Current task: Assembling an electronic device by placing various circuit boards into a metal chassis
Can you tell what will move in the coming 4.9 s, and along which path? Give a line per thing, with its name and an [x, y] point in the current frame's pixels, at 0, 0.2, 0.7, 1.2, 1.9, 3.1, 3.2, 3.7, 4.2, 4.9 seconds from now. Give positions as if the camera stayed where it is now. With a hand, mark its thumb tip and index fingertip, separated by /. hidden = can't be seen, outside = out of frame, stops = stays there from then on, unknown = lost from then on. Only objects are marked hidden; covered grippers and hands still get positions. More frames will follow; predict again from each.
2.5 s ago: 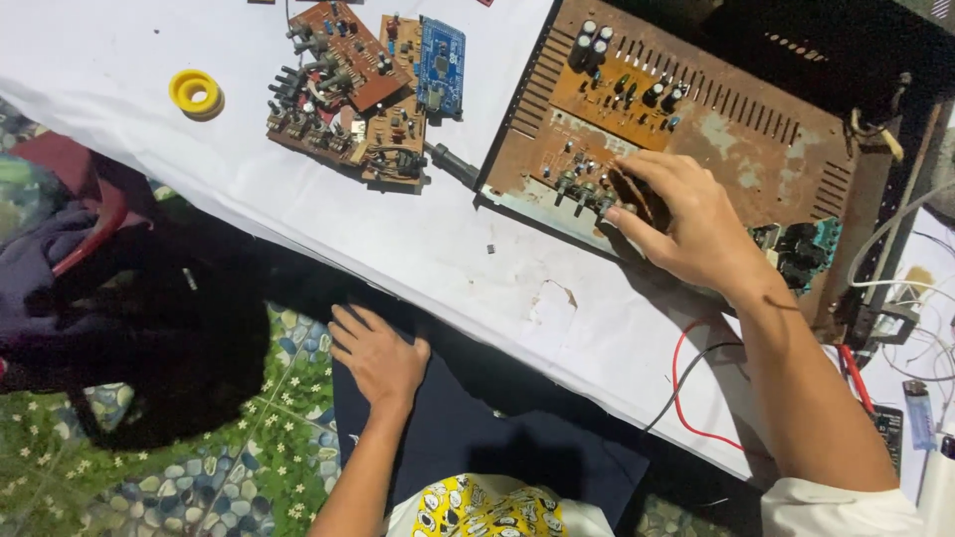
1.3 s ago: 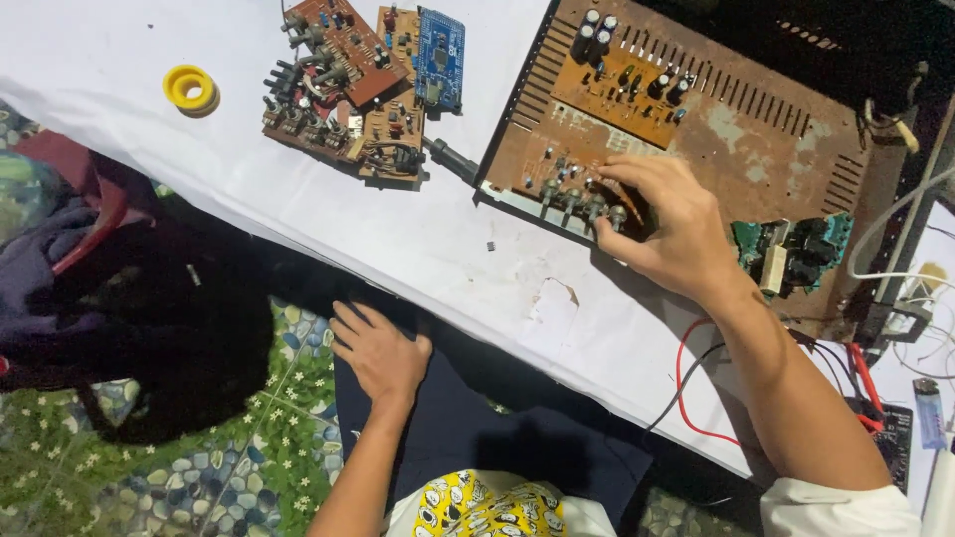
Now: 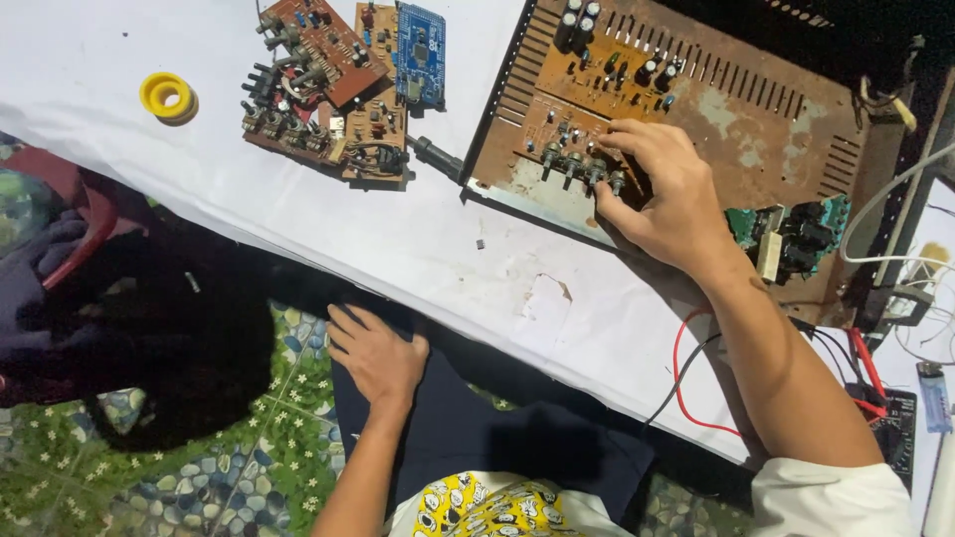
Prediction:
tan circuit board with four potentiometers: [582, 149] [579, 149] [572, 146] [557, 179] [538, 180] [546, 185] stops
orange circuit board with large capacitors: [609, 70] [609, 70] [609, 70] [609, 70] [609, 70] [606, 66] [605, 66] [572, 88] [561, 92] [557, 102]
right hand: [595, 180]/[597, 135] [594, 182]/[597, 136] [589, 186]/[592, 139] [576, 210]/[583, 166] [552, 218]/[556, 181] [628, 134]/[687, 42] [630, 128]/[669, 55] [606, 143]/[634, 80] [602, 155]/[622, 90] [602, 247]/[614, 158]

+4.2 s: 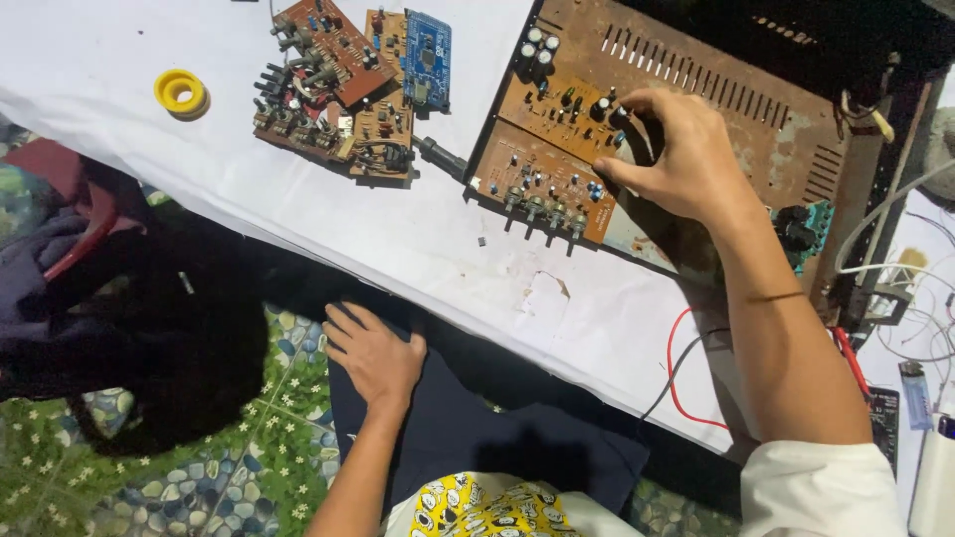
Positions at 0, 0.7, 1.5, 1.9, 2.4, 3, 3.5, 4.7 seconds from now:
right hand: [604, 164]/[624, 104] [603, 250]/[615, 167] [582, 232]/[602, 173] [575, 235]/[606, 179] [572, 234]/[609, 185] [561, 234]/[599, 189] [588, 222]/[626, 124] unknown

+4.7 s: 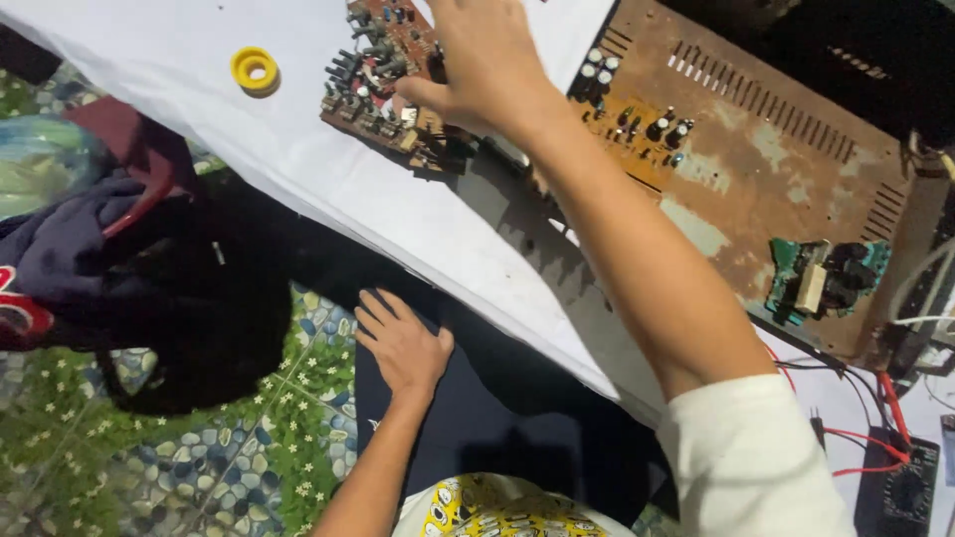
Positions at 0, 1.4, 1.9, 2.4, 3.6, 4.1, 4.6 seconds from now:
reddish-brown circuit board with four potentiometers: hidden [685, 36] [682, 22] [665, 22] [774, 105] [808, 77] [733, 40]

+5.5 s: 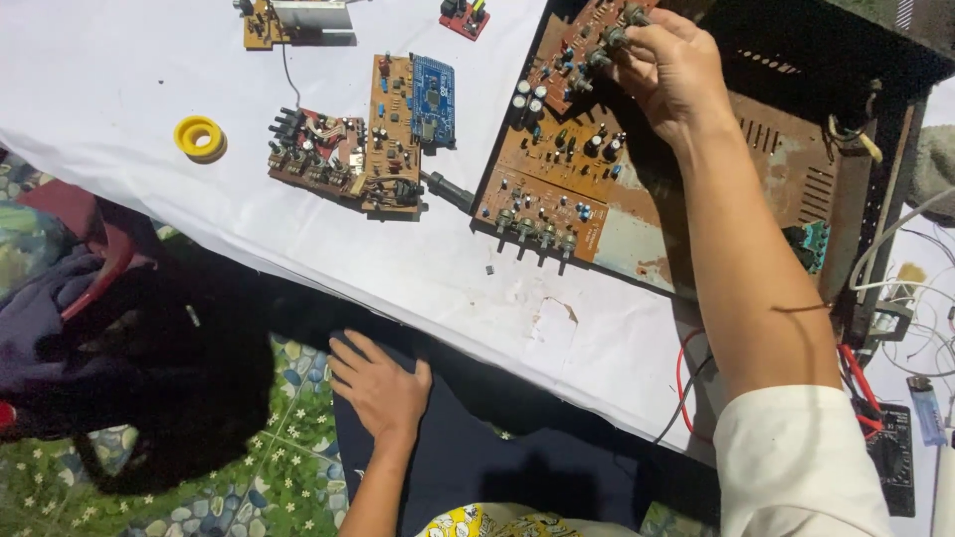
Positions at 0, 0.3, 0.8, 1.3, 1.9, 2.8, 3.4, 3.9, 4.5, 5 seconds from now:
reddish-brown circuit board with four potentiometers: [586, 54] [585, 56] [582, 50] [573, 52] [682, 78] [687, 248] [673, 260] [656, 265] stops
right hand: [637, 35]/[632, 14] [638, 33]/[633, 12] [630, 22]/[612, 23] [597, 40]/[595, 37] [732, 52]/[727, 53] [712, 243]/[725, 212] [727, 277]/[727, 264] [694, 296]/[697, 289] [689, 297]/[690, 290] [688, 308]/[707, 287]

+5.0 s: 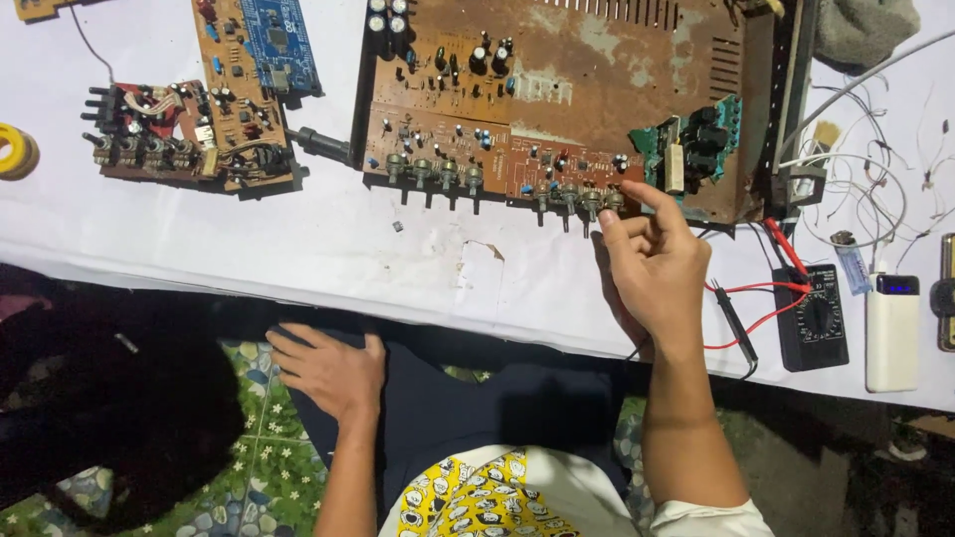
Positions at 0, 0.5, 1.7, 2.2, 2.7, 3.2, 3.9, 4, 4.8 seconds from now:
reddish-brown circuit board with four potentiometers: [573, 176] [550, 187] stops
long tan circuit board: [239, 87] [239, 87] [336, 71] [439, 157] outside outside outside outside outside
narrow green-backed potentiometer board: [149, 158] [149, 158] [164, 111] [199, 89] [202, 88] [202, 88] [202, 88] [202, 88] [225, 4]
right hand: [608, 217]/[625, 189] [451, 193]/[444, 149] [442, 118]/[410, 55] [495, 146]/[527, 128] outside outside outside [292, 25]/outside [232, 10]/[239, 11]

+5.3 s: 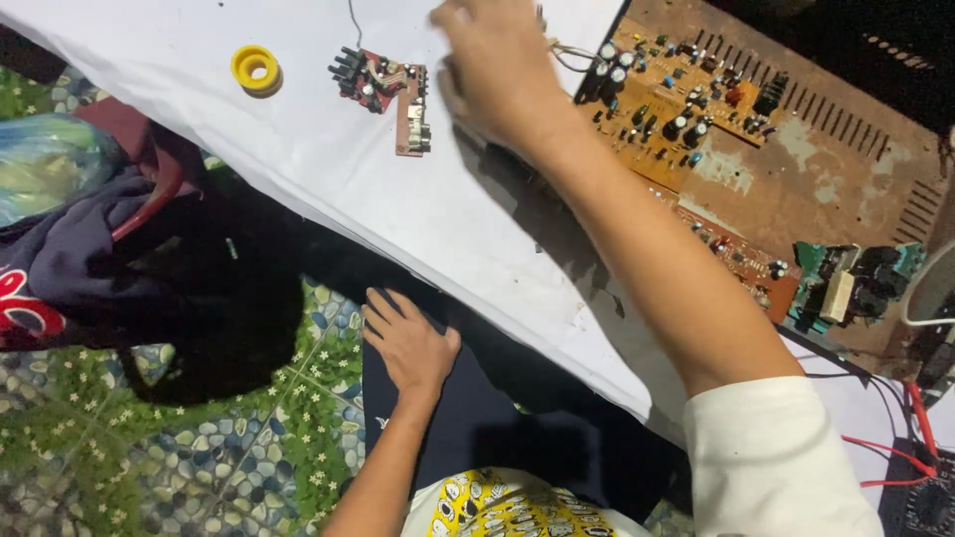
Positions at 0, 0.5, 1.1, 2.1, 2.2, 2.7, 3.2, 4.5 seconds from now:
small red circuit board with heatsink and connector strip: [382, 84] [390, 98] outside [771, 25] [802, 36] [828, 101] [816, 164] [748, 172]
right hand: [450, 57]/[442, 26] [403, 98]/[409, 80] outside [809, 24]/[820, 12] [843, 35]/[848, 24] [868, 112]/[878, 103] [866, 174]/[871, 162] [780, 201]/[802, 149]

